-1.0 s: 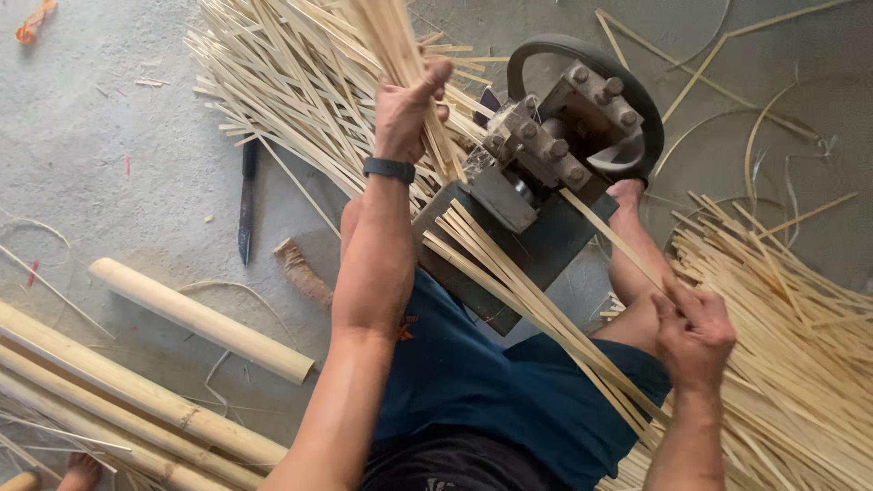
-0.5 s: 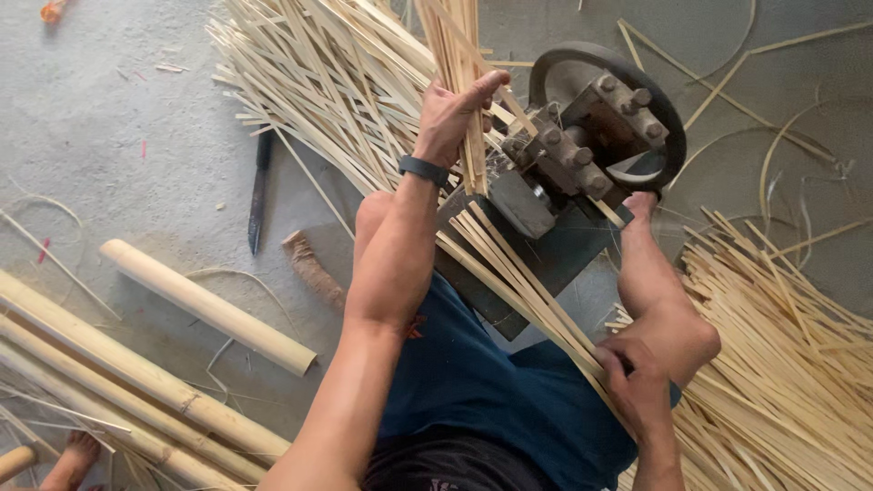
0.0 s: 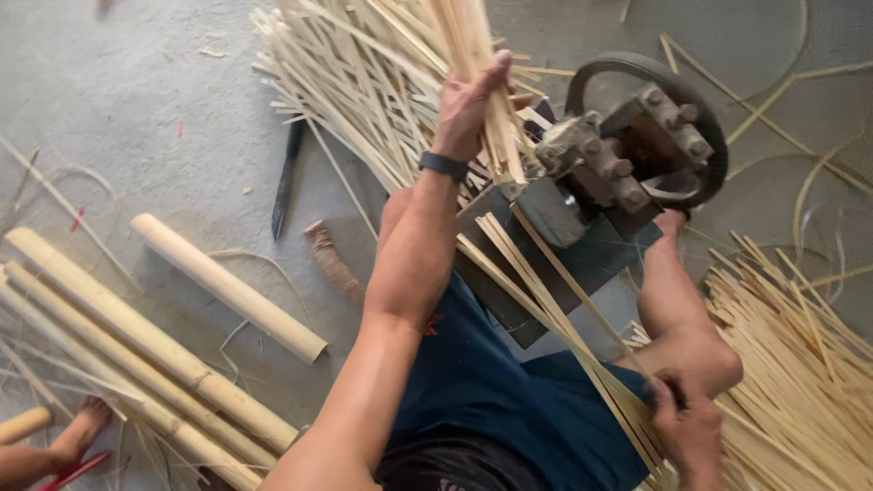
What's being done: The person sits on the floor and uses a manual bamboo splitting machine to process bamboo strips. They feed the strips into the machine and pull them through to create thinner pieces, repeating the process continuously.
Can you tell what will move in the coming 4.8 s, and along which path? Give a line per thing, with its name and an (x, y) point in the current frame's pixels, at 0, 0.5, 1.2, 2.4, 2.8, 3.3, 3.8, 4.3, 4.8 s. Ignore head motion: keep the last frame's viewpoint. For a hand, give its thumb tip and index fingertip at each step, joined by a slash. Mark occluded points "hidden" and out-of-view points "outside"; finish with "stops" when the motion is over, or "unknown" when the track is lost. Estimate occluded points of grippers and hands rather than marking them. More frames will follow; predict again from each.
bundle of thin shaved bamboo strips: (469, 48) (499, 55) (509, 59) outside outside outside hidden hidden hidden
single flat bamboo strip: (604, 323) (662, 286) (541, 115) hidden hidden hidden hidden hidden hidden
left hand: (504, 61)/(500, 60) (542, 94)/(530, 77) (544, 87)/(531, 72) (529, 45)/(519, 48) (635, 31)/outside (739, 434)/(775, 372) (624, 366)/(645, 328) (374, 279)/(356, 257) (255, 371)/(231, 365)
right hand: (656, 380)/(658, 377) (726, 378)/(739, 373) (653, 384)/(657, 384) (665, 274)/(675, 258) (709, 286)/(750, 249) (862, 410)/(839, 395) (870, 409)/outside (481, 251)/(476, 237) (301, 351)/(291, 336)

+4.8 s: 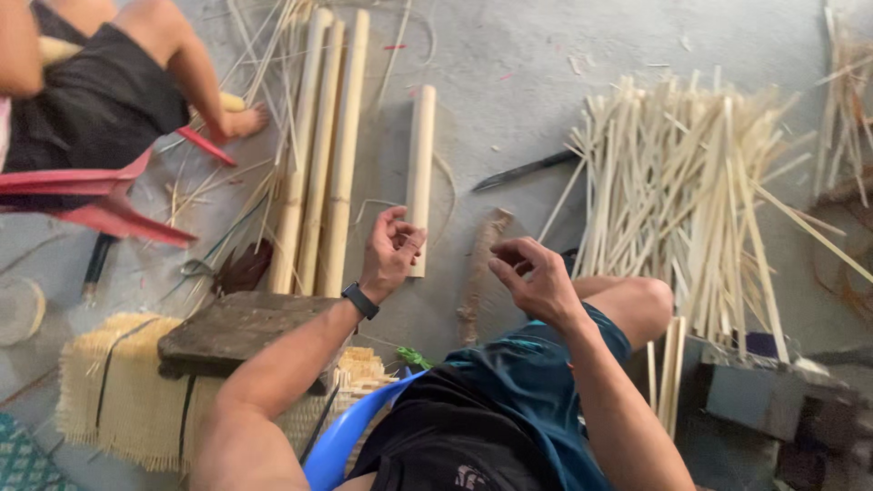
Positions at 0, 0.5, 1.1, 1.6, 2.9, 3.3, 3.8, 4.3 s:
bundle of thick split bamboo strips: hidden hidden (208, 132) (309, 153) outside outside outside outside
left hand: (423, 233)/(406, 211) (338, 202)/(296, 179) (240, 147)/(257, 146) (335, 184)/(342, 171) outside (635, 476)/outside (678, 380)/(718, 360) (713, 328)/(681, 314)
right hand: (493, 262)/(493, 248) (481, 269)/(482, 253) (454, 274)/(457, 251) (455, 268)/(463, 231) outside outside outside outside

